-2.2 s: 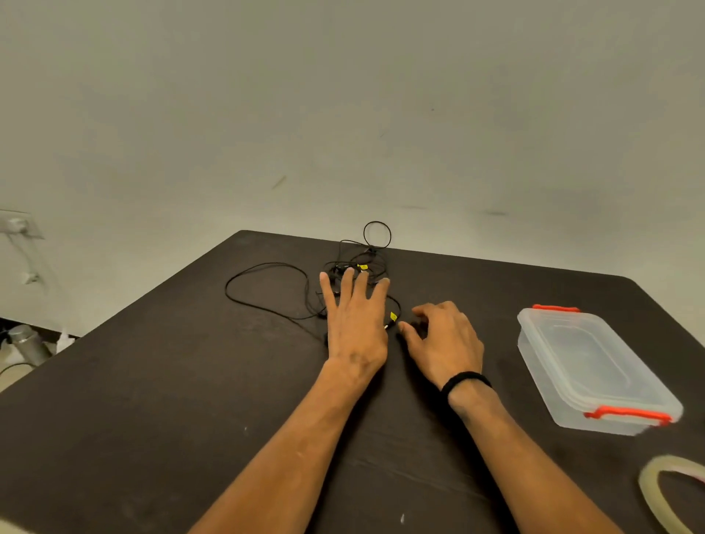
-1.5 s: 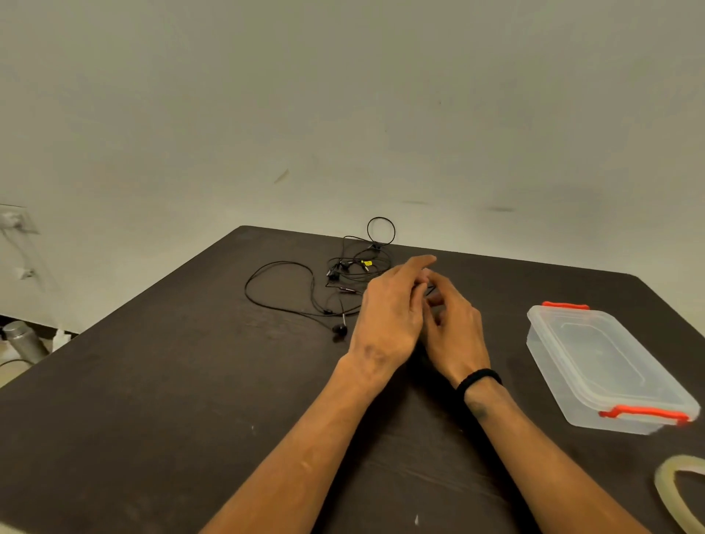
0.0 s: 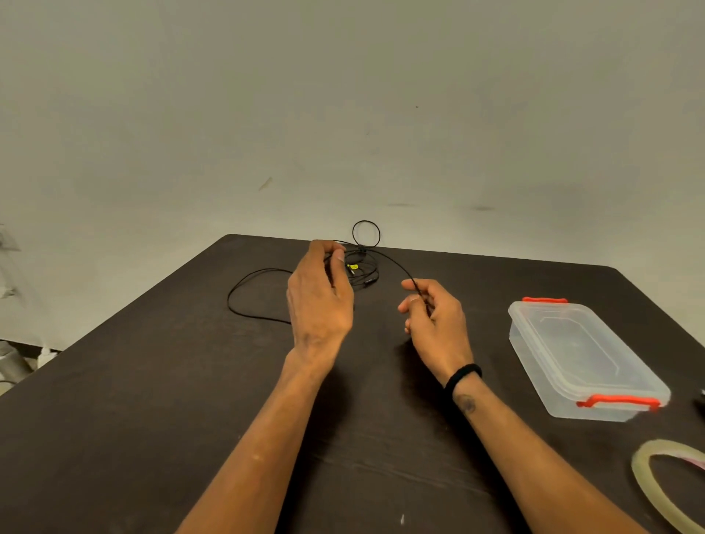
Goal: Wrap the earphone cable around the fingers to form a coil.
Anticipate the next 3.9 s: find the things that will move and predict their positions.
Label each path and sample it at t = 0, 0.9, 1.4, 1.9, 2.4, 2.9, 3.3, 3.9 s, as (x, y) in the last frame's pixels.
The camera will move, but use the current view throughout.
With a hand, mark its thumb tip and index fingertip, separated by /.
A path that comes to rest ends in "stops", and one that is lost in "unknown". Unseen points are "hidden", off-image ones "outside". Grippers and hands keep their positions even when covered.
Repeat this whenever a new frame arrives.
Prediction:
black wired earphones with yellow tag: (380, 259) (360, 316) (310, 325) (314, 353) (286, 348) (348, 396) (361, 358) (412, 302)
black wired earphones with yellow tag: (360, 262) (360, 262) (360, 262) (360, 262) (360, 262) (360, 262) (360, 262) (245, 325)
left hand: (335, 250)/(338, 250) (349, 254)/(356, 250) (287, 315)/(280, 310) (282, 366)/(289, 347) (253, 377)/(227, 364) (347, 405)/(345, 423) (335, 340)/(353, 287) (242, 270)/(251, 270)
right hand: (418, 298)/(403, 286) (411, 303)/(397, 294) (339, 334)/(339, 320) (371, 341)/(371, 345) (268, 406)/(300, 393) (308, 354)/(326, 372) (350, 325)/(337, 328) (442, 258)/(431, 256)

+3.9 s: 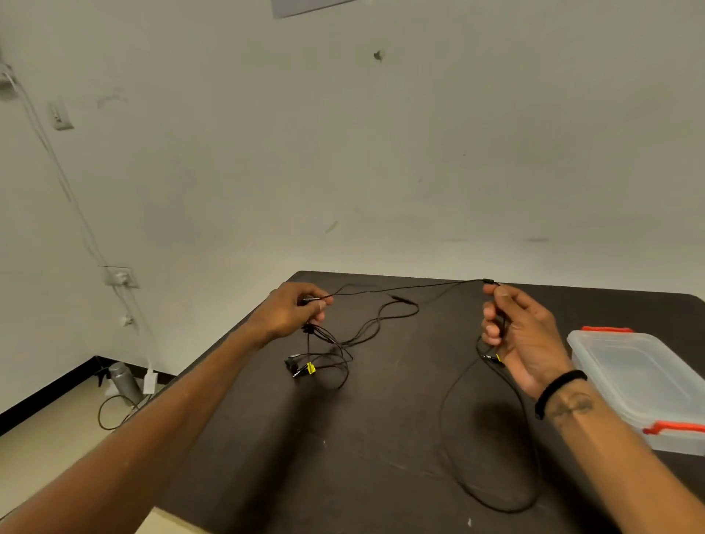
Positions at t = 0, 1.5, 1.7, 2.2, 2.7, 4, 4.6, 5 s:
black wired earphones with yellow tag: (468, 330) (446, 380) (432, 368) (440, 369) (453, 336) (474, 332) (450, 336) (473, 335)
black wired earphones with yellow tag: (331, 347) (379, 332) (342, 346) (335, 318) (318, 322) stops
left hand: (321, 303)/(327, 303) (387, 365)/(401, 323) (336, 325)/(365, 294) (326, 329)/(347, 278) (439, 327)/(439, 352) (355, 323)/(369, 328) (339, 321)/(349, 306) (386, 353)/(383, 340)
right hand: (494, 290)/(484, 289) (396, 359)/(394, 348) (431, 341)/(426, 329) (457, 333)/(458, 323) (470, 315)/(459, 318) (534, 304)/(524, 300) (480, 301)/(470, 304) (509, 288)/(496, 293)

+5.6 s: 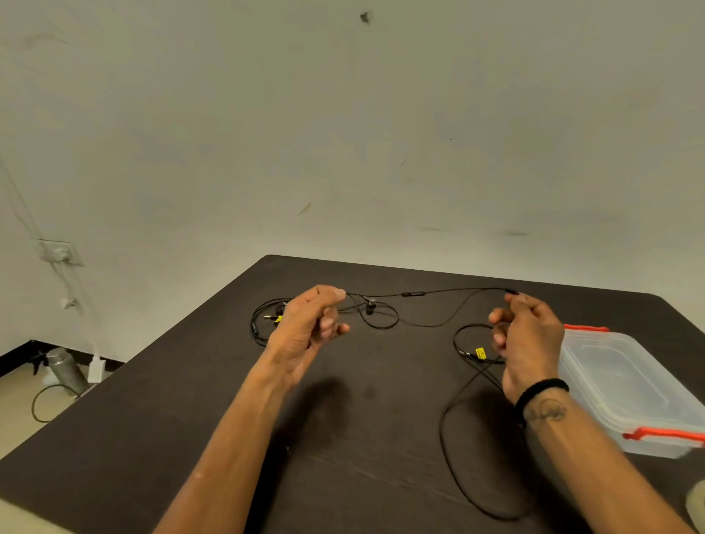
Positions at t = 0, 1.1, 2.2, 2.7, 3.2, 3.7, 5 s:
black wired earphones with yellow tag: (457, 319) (462, 328) (404, 348) (408, 348) (416, 340) (412, 349) (424, 351)
left hand: (344, 294)/(340, 304) (352, 287)/(347, 327) (380, 298)/(397, 324) (359, 307)/(366, 302) (335, 310)/(349, 300) (389, 306)/(393, 313) (404, 331)/(405, 329)
right hand: (518, 300)/(508, 295) (526, 305)/(519, 298) (401, 325)/(405, 350) (395, 323)/(401, 358) (415, 308)/(419, 344) (409, 311)/(416, 350) (415, 322)/(417, 354)

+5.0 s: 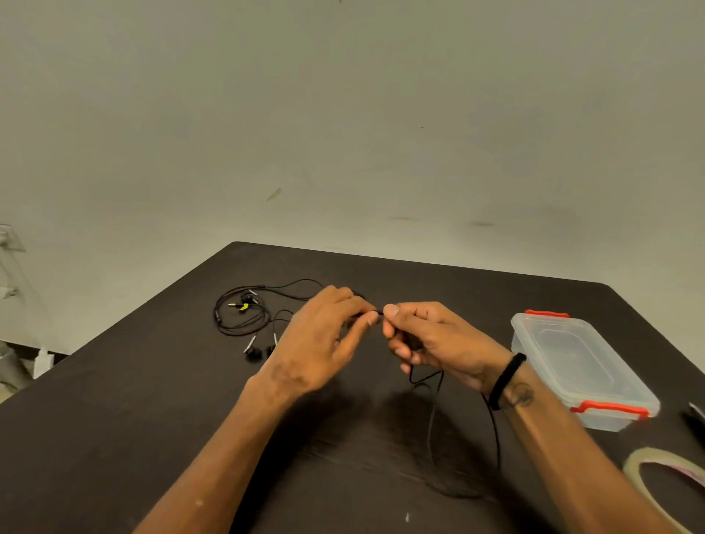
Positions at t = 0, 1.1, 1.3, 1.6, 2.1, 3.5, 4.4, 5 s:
black wired earphones with yellow tag: (391, 336) (391, 316) (393, 313) (370, 300) (389, 309) (340, 295) (338, 297) (377, 310)
left hand: (371, 316)/(373, 315) (396, 319)/(391, 296) (384, 310)/(381, 296) (298, 266)/(301, 269) (381, 313)/(386, 295) (246, 274)/(242, 263) (279, 268)/(283, 261) (361, 306)/(370, 293)
right hand: (382, 307)/(383, 339) (394, 295)/(390, 329) (396, 290)/(393, 322) (398, 287)/(398, 317) (392, 292)/(391, 321) (400, 291)/(392, 317) (399, 293)/(393, 320) (385, 304)/(370, 331)

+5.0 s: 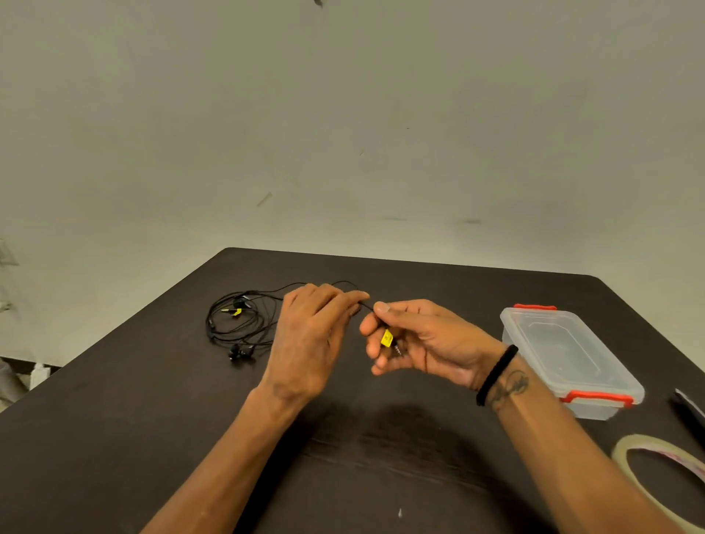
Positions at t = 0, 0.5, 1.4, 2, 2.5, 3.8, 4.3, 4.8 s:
black wired earphones with yellow tag: (366, 310) (370, 318) (374, 328) (359, 330) (381, 330) (413, 315) (374, 336) (381, 327)
left hand: (350, 306)/(358, 293) (359, 320)/(371, 288) (380, 312)/(367, 326) (348, 295)/(349, 308) (396, 340)/(392, 333) (406, 345)/(375, 364) (358, 300)/(341, 322) (357, 320)/(354, 332)
right hand: (373, 304)/(359, 332) (378, 314)/(353, 339) (378, 304)/(364, 338) (367, 288)/(345, 318) (413, 261)/(385, 267) (476, 238)/(411, 252) (390, 268)/(348, 354) (410, 249)/(358, 317)

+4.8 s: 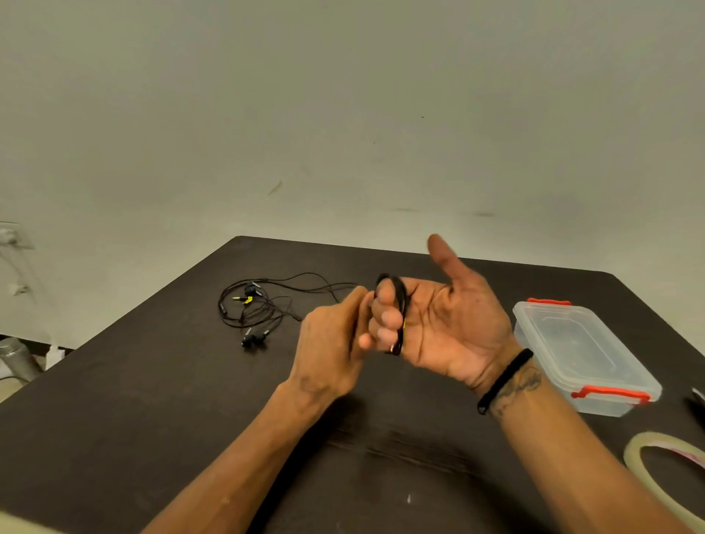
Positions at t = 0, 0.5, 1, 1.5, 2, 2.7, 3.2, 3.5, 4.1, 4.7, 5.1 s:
black wired earphones with yellow tag: (394, 316) (422, 295) (373, 332) (376, 337) (412, 253) (512, 368) outside outside (512, 388) (513, 448) (475, 462)
left hand: (370, 309)/(365, 321) (416, 323)/(394, 340) (368, 290)/(343, 301) (355, 272)/(348, 318) (395, 290)/(412, 362) (539, 338)/(417, 429) (465, 266)/(376, 323) (456, 279)/(372, 339) (462, 429)/(472, 427) (498, 476)/(487, 427) (472, 464)/(466, 391)
right hand: (425, 237)/(373, 304) (491, 224)/(401, 245) (385, 269)/(345, 345) (404, 251)/(353, 340) (518, 163)/(379, 197) (582, 224)/(418, 328) (570, 405)/outside (582, 417)/outside (690, 301)/(475, 330) (595, 357)/(474, 377) (472, 409)/(419, 399)

